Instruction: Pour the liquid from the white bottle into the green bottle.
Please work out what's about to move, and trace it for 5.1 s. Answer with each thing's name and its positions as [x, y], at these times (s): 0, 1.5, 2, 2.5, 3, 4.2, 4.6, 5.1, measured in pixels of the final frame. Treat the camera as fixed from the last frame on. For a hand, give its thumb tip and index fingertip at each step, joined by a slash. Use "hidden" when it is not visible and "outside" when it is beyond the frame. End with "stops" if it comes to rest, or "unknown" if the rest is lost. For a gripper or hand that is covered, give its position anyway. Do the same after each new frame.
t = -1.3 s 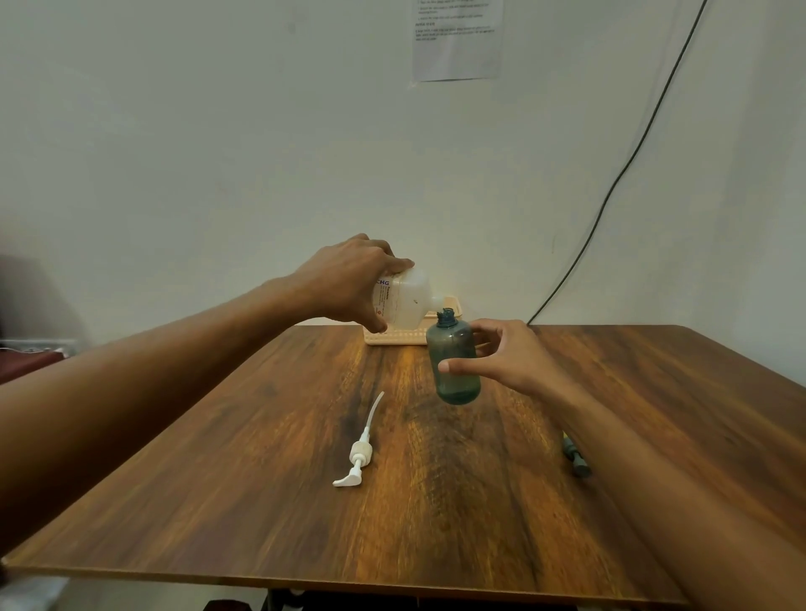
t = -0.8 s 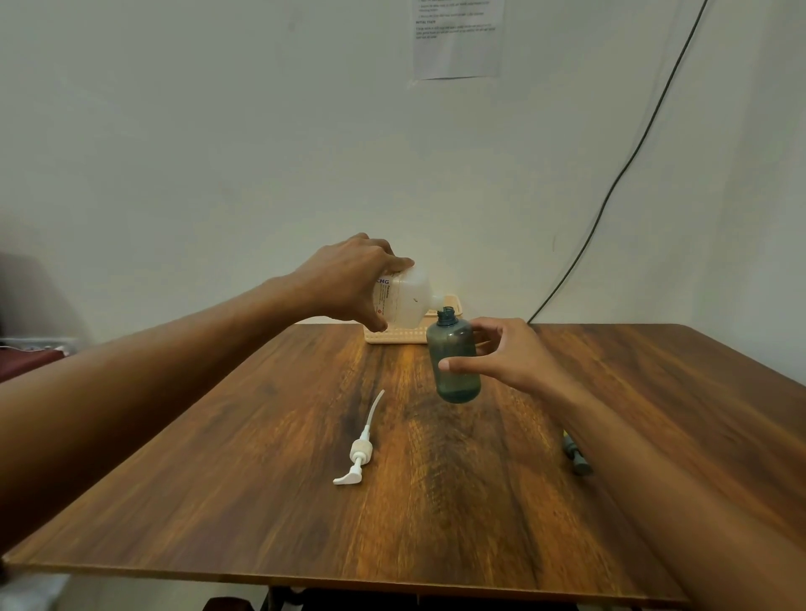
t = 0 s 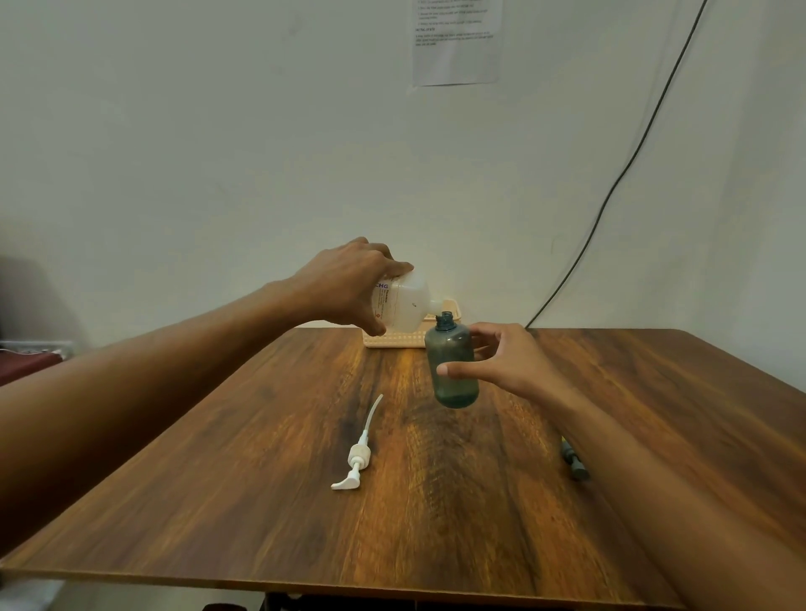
white translucent bottle: [397, 302] [397, 304] [398, 304] [397, 304] [394, 308] [328, 391] [325, 391] [320, 388]
green bottle: [451, 362] [451, 364] [451, 365] [451, 365] [451, 369] [454, 381] [458, 378] [460, 354]
left hand: [391, 327]/[411, 255] [391, 328]/[412, 257] [391, 328]/[412, 257] [391, 327]/[413, 255] [393, 334]/[409, 265] [351, 393]/[324, 355] [352, 386]/[305, 335] [442, 365]/[416, 298]
right hand: [442, 364]/[451, 327] [440, 366]/[449, 331] [441, 367]/[450, 332] [440, 367]/[451, 331] [441, 371]/[449, 335] [445, 386]/[452, 351] [447, 380]/[459, 350] [451, 357]/[463, 326]

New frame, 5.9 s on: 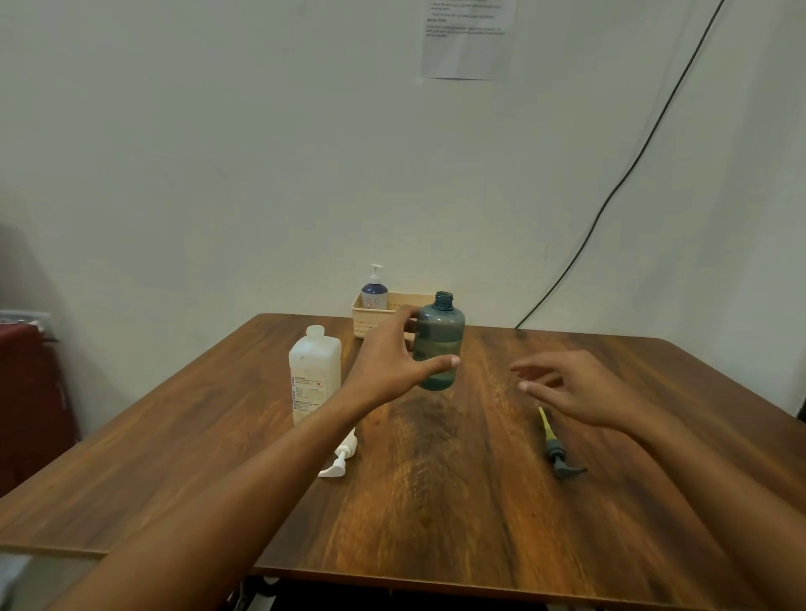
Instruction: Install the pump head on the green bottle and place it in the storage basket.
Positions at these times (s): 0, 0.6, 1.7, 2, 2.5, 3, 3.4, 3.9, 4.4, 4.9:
green bottle: [438, 344] [438, 348] [442, 348] [444, 348] [446, 353] [448, 359] stops
dark green pump head: [557, 452] [548, 429] [478, 239] [454, 275] [456, 290] [456, 291] [468, 294] [463, 289] stops
left hand: [456, 355]/[426, 307] [455, 359]/[424, 311] [457, 360]/[431, 310] [460, 359]/[432, 310] [462, 363]/[434, 314] [465, 371]/[437, 318] [471, 374]/[443, 313] [470, 368]/[442, 315] stops
right hand: [520, 381]/[508, 362] [553, 426]/[527, 421] [485, 246]/[477, 226] [459, 285]/[452, 262] [460, 303]/[454, 282] [450, 302]/[457, 299] [439, 310]/[468, 306] [449, 308]/[457, 301] [455, 304]/[449, 291] [459, 305]/[450, 280]

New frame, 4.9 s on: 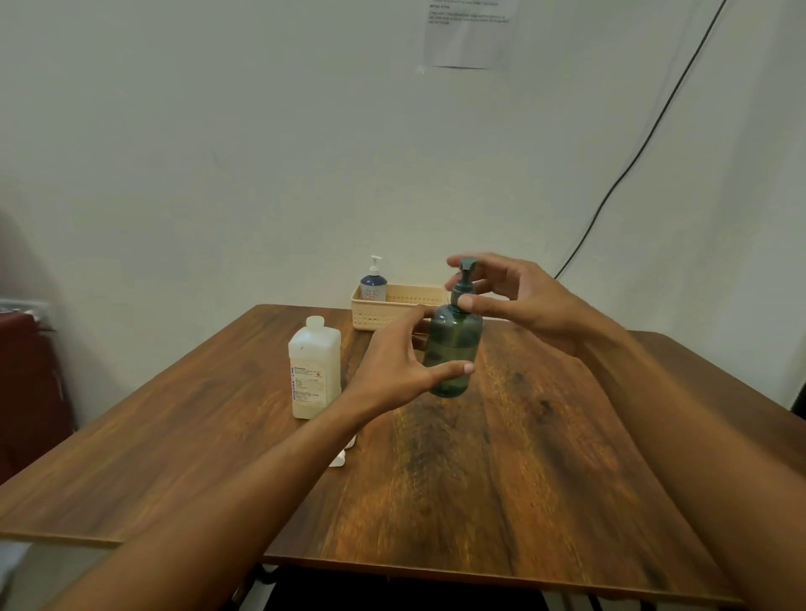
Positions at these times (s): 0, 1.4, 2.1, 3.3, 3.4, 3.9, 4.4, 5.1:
green bottle: [453, 349] [462, 342] [468, 344] [472, 336] [469, 331] stops
dark green pump head: [463, 282] [477, 267] [480, 270] [485, 261] [481, 258] [477, 259] [484, 255] [481, 263]
left hand: [471, 358]/[444, 307] [482, 351]/[453, 299] [489, 355]/[459, 297] [493, 346]/[463, 294] [489, 341]/[460, 290] [482, 342]/[453, 290] [487, 339]/[458, 288] [488, 342]/[459, 291]
right hand: [460, 297]/[451, 272] [463, 283]/[449, 279] [454, 293]/[485, 284] [467, 270]/[456, 266] [479, 268]/[459, 267] [479, 262]/[461, 261] [476, 273]/[461, 270] [467, 275]/[472, 264]

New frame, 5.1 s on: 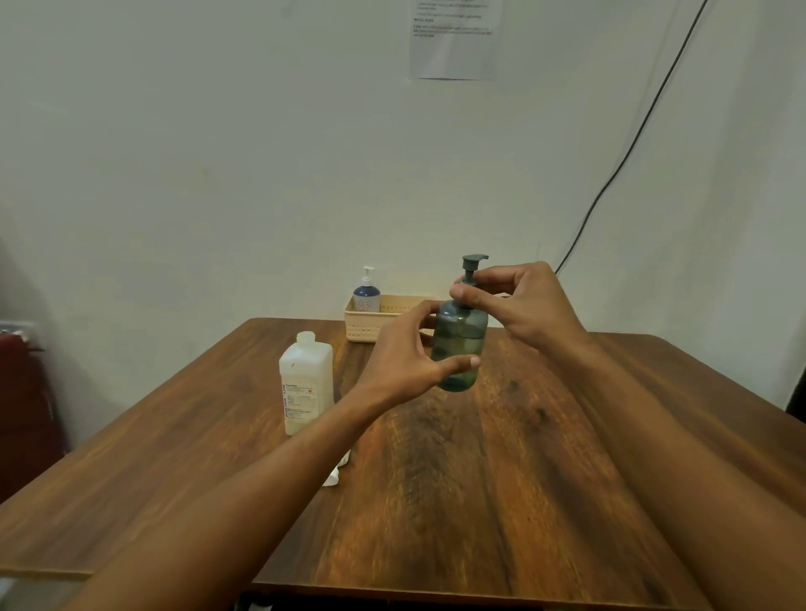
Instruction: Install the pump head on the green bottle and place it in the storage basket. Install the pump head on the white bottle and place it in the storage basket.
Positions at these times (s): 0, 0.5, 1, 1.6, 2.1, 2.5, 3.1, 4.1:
white translucent bottle: [306, 384] [306, 384] [306, 384] [306, 384] [306, 384] [306, 384] [306, 384] [327, 365]
green bottle: [460, 343] [454, 286] [429, 269] [428, 301] [428, 306] [426, 300] [426, 300] hidden
white pump head: [339, 466] [339, 466] [339, 466] [339, 466] [339, 466] [339, 466] [339, 466] [409, 296]
dark green pump head: [469, 276] [461, 229] [430, 232] [430, 272] [431, 276] stops
left hand: [480, 354]/[449, 303] [469, 294]/[447, 254] [432, 275]/[424, 255] [417, 295]/[418, 295] [420, 311]/[423, 301] [408, 273]/[409, 263] [319, 317]/[322, 301] [335, 359]/[321, 323]
right hand: [456, 288]/[461, 276] [448, 241]/[453, 236] [421, 244]/[431, 243] [423, 280]/[430, 279] [422, 285]/[431, 282] [429, 272]/[444, 260] [376, 384]/[357, 368] [393, 317]/[383, 282]

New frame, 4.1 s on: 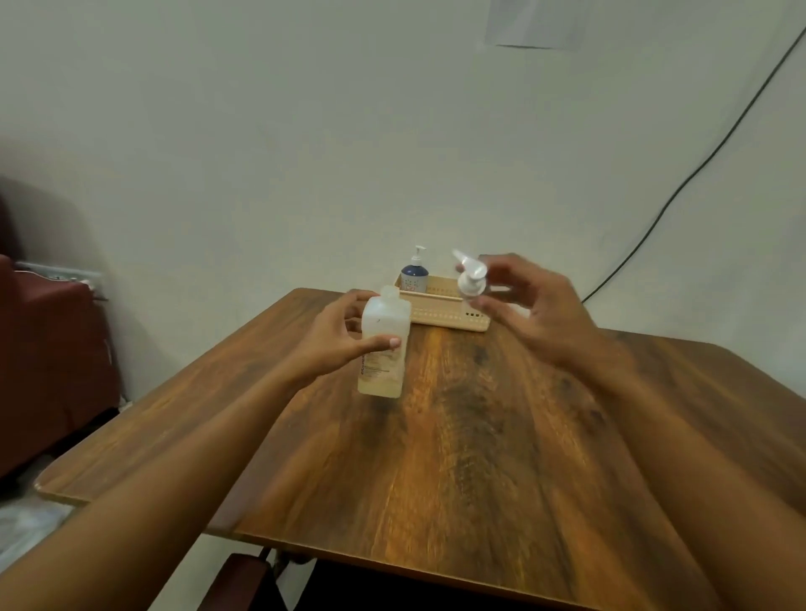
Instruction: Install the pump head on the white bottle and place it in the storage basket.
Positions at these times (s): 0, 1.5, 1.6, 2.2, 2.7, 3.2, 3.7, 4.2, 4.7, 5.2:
white translucent bottle: [384, 343] [485, 339] [486, 338] [490, 339] [496, 339] [501, 337] [503, 336] [505, 344] [503, 353] [504, 351]
white pump head: [471, 280] [504, 250] [505, 251] [509, 255] [516, 255] [520, 249] [525, 249] [529, 256] [525, 267] [528, 265]
left hand: [397, 339]/[382, 299] [511, 332]/[488, 283] [513, 330]/[490, 282] [515, 326]/[490, 280] [521, 327]/[495, 275] [528, 323]/[502, 274] [530, 319]/[505, 274] [533, 328]/[507, 280] [531, 338]/[507, 287] [536, 336]/[508, 287]
right hand: [471, 301]/[464, 263] [516, 272]/[516, 248] [516, 273]/[516, 250] [511, 277]/[517, 258] [509, 272]/[514, 273] [512, 267]/[504, 261] [526, 266]/[511, 260] [531, 269]/[521, 257] [517, 286]/[531, 289] [518, 294]/[536, 286]

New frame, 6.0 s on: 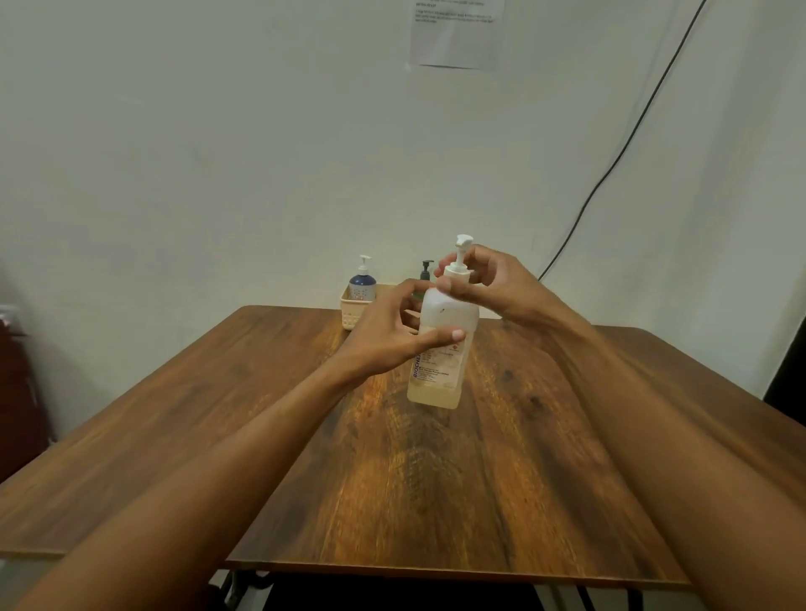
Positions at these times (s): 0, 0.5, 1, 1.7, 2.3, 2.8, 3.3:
white translucent bottle: [443, 344] [442, 344] [444, 342] [449, 340] [468, 321] [494, 305] [506, 301]
white pump head: [460, 262] [458, 261] [463, 260] [467, 261] [478, 249] [499, 255] [511, 266]
left hand: [461, 326]/[438, 286] [460, 326]/[436, 286] [463, 322]/[441, 283] [468, 324]/[445, 280] [490, 305]/[458, 265] [509, 290]/[485, 270] [517, 296]/[499, 276]
right hand: [433, 279]/[441, 272] [446, 268]/[441, 263] [450, 262]/[441, 258] [455, 272]/[457, 274] [458, 260]/[479, 267] [497, 272]/[501, 259] [509, 287]/[515, 271]

